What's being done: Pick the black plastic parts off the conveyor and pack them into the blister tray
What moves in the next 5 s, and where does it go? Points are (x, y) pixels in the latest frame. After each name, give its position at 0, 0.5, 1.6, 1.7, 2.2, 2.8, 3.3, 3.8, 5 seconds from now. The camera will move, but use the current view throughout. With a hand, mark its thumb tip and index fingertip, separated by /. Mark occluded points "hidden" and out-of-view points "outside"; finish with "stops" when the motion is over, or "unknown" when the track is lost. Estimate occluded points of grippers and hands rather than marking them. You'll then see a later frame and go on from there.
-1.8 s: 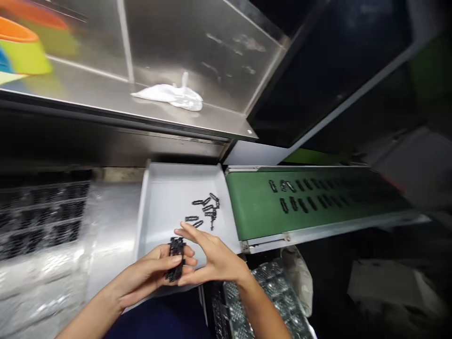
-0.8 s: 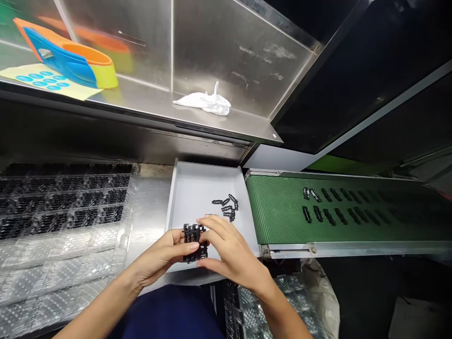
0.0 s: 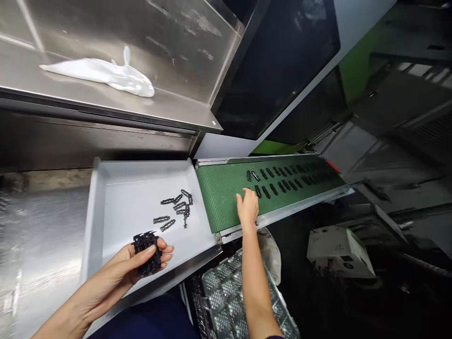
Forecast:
stack of black plastic parts: (147, 253) (132, 250) (72, 296) (69, 296) (83, 269) (78, 255) (56, 294) (27, 332) (83, 254)
black plastic part: (240, 193) (239, 191) (88, 289) hidden hidden hidden hidden hidden hidden
black plastic part: (167, 225) (167, 225) (167, 225) (167, 225) (167, 225) (167, 225) (154, 235) (78, 283) hidden
left hand: (157, 245)/(164, 245) (150, 241)/(156, 238) (115, 271)/(127, 258) (112, 272)/(125, 261) (123, 260)/(136, 250) (107, 247)/(114, 240) (98, 269)/(105, 258) (85, 292)/(93, 277) (117, 256)/(128, 245)
right hand: (236, 194)/(237, 189) (236, 195)/(242, 191) (113, 307)/(112, 266) (113, 321)/(107, 263) (116, 294)/(123, 225) (166, 231)/(169, 227) (150, 235)/(153, 232) (77, 330)/(75, 294) (103, 291)/(107, 235)

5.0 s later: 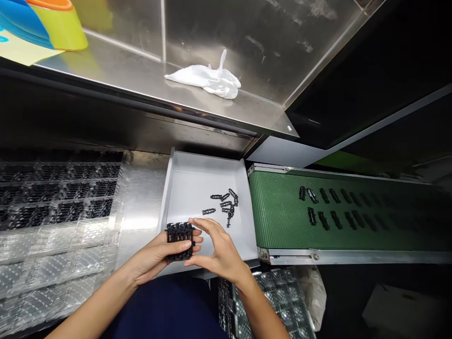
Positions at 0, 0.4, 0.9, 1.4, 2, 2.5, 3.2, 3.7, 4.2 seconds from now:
stack of black plastic parts: (180, 241) (191, 239) (178, 243) (91, 303) outside outside outside outside outside
black plastic part: (302, 193) (305, 190) (200, 231) hidden hidden hidden hidden hidden hidden
left hand: (191, 244)/(195, 233) (204, 239)/(204, 230) (192, 239)/(195, 228) (98, 302)/(127, 270) outside outside unknown
right hand: (179, 270)/(186, 222) (300, 183)/(302, 182) (212, 238)/(201, 230) (105, 338)/(110, 257) outside outside outside (48, 263)/(69, 225) unknown

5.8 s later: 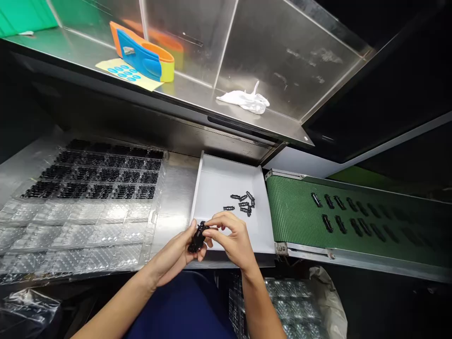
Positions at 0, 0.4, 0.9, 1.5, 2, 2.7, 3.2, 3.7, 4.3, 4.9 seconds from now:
stack of black plastic parts: (198, 236) (204, 240) (236, 233) (249, 214) (250, 209) (246, 214) (244, 215) (242, 221) (248, 216) (245, 210)
left hand: (199, 220)/(212, 238) (208, 230)/(217, 238) unknown
right hand: (204, 230)/(204, 227) (200, 255)/(205, 220) (229, 259)/(234, 212) (238, 234)/(249, 199) (256, 210)/(247, 204) (244, 228)/(241, 214) (239, 233)/(243, 215) (242, 247)/(241, 222) (238, 240)/(258, 199) (260, 207)/(262, 192)

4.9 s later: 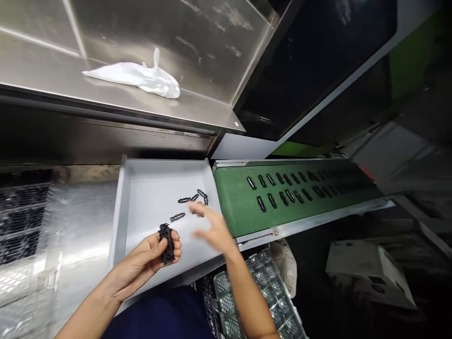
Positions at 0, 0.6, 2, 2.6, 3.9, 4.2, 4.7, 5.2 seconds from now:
stack of black plastic parts: (166, 243) (170, 229) (154, 256) (168, 253) (126, 267) (150, 247) (157, 243) (121, 278)
black plastic part: (251, 183) (215, 198) hidden hidden hidden hidden hidden hidden
black plastic part: (262, 181) (262, 181) (262, 181) (262, 181) (262, 181) (262, 181) (210, 200) (138, 272)
left hand: (170, 238)/(178, 237) (181, 235)/(183, 227) (162, 261)/(171, 253) (181, 247)/(186, 243) (138, 266)/(153, 252) (163, 240)/(167, 239) (168, 236)/(173, 229) (133, 274)/(147, 258)
right hand: (194, 225)/(197, 202) (222, 201)/(221, 198) (149, 289)/(146, 236) (255, 207)/(251, 209) (139, 294)/(131, 231) (201, 207)/(204, 188) (218, 198)/(217, 193) (127, 313)/(132, 269)

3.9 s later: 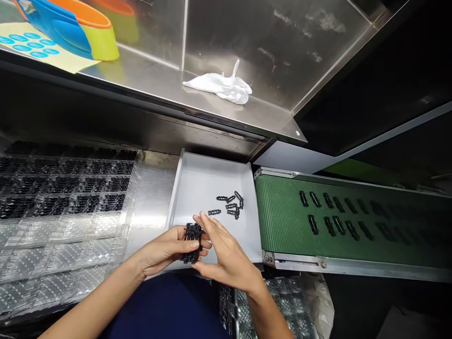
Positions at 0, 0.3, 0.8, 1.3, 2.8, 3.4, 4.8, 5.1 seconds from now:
stack of black plastic parts: (191, 242) (202, 232) (209, 229) (190, 245) (199, 252) (184, 249) (176, 258) (151, 262)
black plastic part: (304, 199) (304, 199) (256, 204) (200, 248) hidden hidden hidden hidden
black plastic part: (214, 212) (214, 212) (214, 212) (214, 212) (214, 212) (214, 212) (192, 252) hidden
left hand: (202, 244)/(208, 237) (217, 229)/(218, 229) (223, 228)/(223, 222) (199, 250)/(205, 240) (210, 254)/(211, 245) (194, 248)/(199, 239) (180, 261)/(190, 245) (152, 270)/(165, 250)
right hand: (195, 268)/(202, 213) (248, 209)/(253, 191) (268, 205)/(265, 199) (193, 280)/(198, 246) (204, 270)/(206, 233) (196, 250)/(200, 212) (178, 296)/(191, 239) (155, 302)/(161, 237)

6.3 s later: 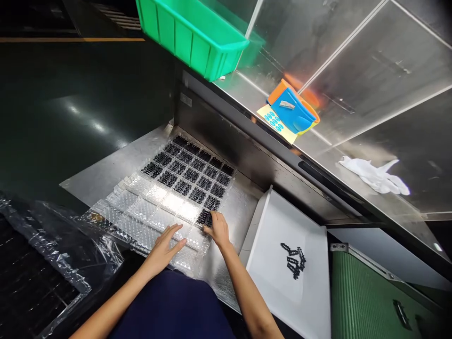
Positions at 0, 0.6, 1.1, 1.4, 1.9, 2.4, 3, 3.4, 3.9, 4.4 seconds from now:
small stack of black plastic parts: hidden hidden (423, 307) (382, 307) (364, 302) (315, 304) (318, 320) (334, 332) outside outside
black plastic part: hidden hidden hidden outside (434, 320) (350, 317) hidden hidden hidden hidden
left hand: (183, 238)/(183, 226) (201, 233)/(204, 217) (302, 276)/(299, 266) (401, 305)/(392, 303) (377, 300)/(369, 295) (338, 301)/(329, 293) (320, 278)/(343, 304) (345, 328)/(343, 319) outside outside
right hand: (204, 226)/(208, 211) (231, 227)/(239, 213) (415, 302)/(415, 300) (370, 300)/(365, 298) (421, 317)/(408, 299) (323, 334)/(324, 301) (301, 337)/(313, 293) outside/(335, 309) outside outside/(375, 330)

